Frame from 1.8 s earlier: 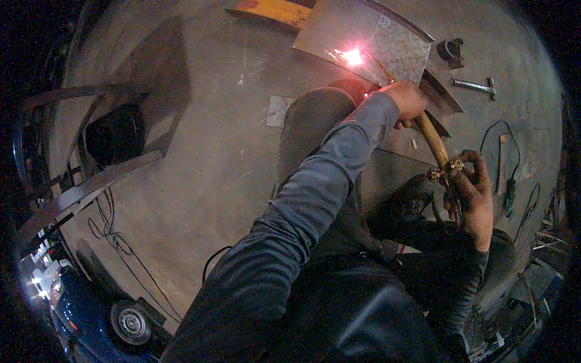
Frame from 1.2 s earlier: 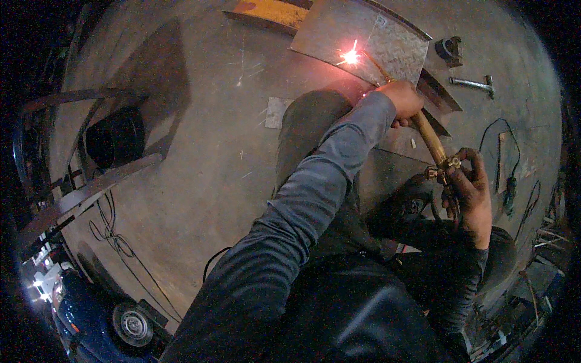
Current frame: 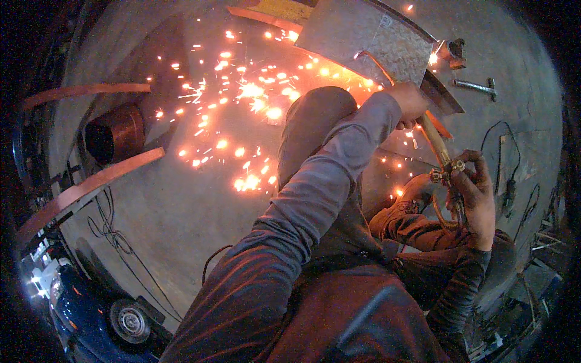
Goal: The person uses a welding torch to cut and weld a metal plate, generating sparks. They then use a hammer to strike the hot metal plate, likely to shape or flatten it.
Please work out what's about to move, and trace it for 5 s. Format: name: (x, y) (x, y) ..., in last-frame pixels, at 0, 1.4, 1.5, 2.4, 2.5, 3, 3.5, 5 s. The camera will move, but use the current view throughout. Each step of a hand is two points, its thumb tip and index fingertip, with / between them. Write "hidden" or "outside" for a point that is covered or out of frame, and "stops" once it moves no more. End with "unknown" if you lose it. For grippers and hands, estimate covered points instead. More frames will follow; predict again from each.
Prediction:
brass gas cutting torch: (433, 135) (444, 133) stops
left hand: (425, 108)/(418, 121) (428, 97)/(424, 109) stops
right hand: (459, 167)/(460, 157) (469, 167)/(472, 144) (470, 167)/(473, 144) (470, 165)/(475, 148) (470, 166)/(475, 147) (474, 167)/(474, 146) (474, 168)/(474, 150) (471, 166)/(475, 145)

